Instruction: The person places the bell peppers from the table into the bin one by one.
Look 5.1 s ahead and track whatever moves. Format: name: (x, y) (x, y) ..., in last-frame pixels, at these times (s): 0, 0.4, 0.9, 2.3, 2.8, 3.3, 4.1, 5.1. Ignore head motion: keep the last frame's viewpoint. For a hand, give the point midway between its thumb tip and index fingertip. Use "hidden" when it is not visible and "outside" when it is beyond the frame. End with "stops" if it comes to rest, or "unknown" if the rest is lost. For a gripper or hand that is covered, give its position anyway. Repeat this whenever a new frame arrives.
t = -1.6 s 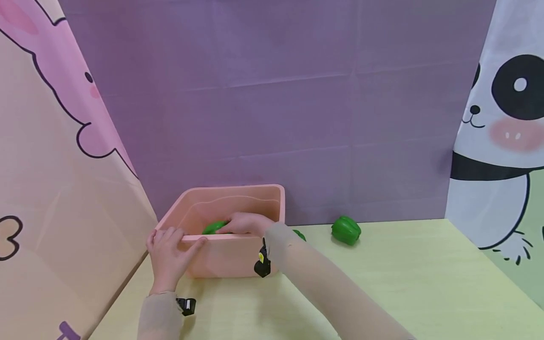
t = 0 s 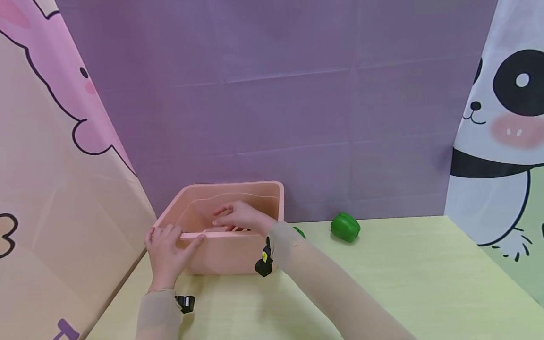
right hand: (208, 218) (208, 215) (208, 212) (237, 189) (254, 179) (271, 176) (306, 186) (327, 208)

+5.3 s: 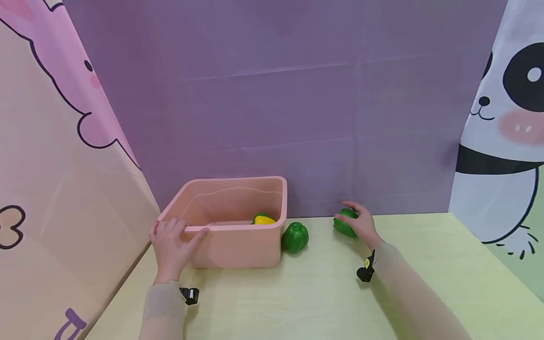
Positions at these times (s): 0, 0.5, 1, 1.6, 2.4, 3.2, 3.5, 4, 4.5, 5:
green bell pepper: (346, 223) (346, 222) (345, 222) (343, 222) (343, 210) (338, 209) (342, 209) (344, 209) (347, 207) (349, 204)
right hand: (330, 208) (330, 212) (331, 213) (328, 214) (328, 202) (324, 200) (327, 199) (328, 201) (331, 199) (333, 196)

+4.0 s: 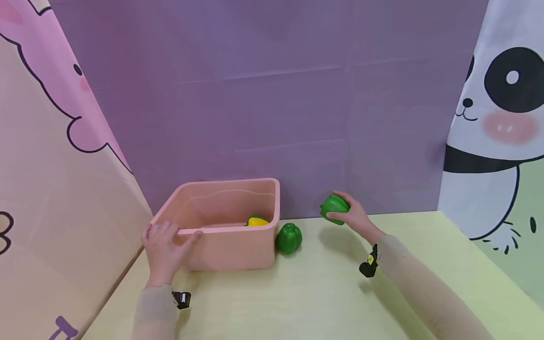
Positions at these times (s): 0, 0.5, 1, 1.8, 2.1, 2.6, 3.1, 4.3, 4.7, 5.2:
green bell pepper: (335, 209) (337, 207) (340, 204) (335, 207) (333, 205) (330, 206) (327, 205) (315, 193) (312, 189) (306, 185)
right hand: (321, 201) (323, 200) (325, 197) (321, 199) (319, 197) (316, 199) (314, 198) (301, 185) (299, 181) (292, 178)

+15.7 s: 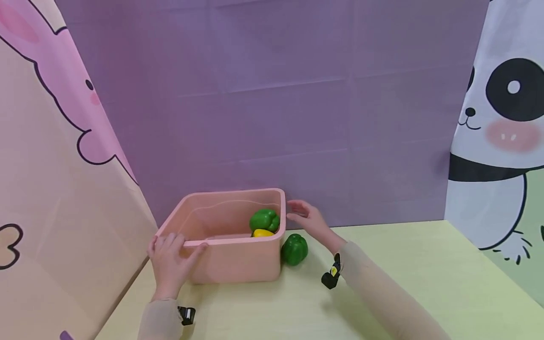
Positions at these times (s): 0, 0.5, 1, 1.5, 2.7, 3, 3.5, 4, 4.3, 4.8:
green bell pepper: (294, 249) (294, 249) (292, 250) (302, 247) (317, 246) stops
right hand: (279, 208) (276, 237) (277, 245) (288, 243) (304, 242) (301, 242) stops

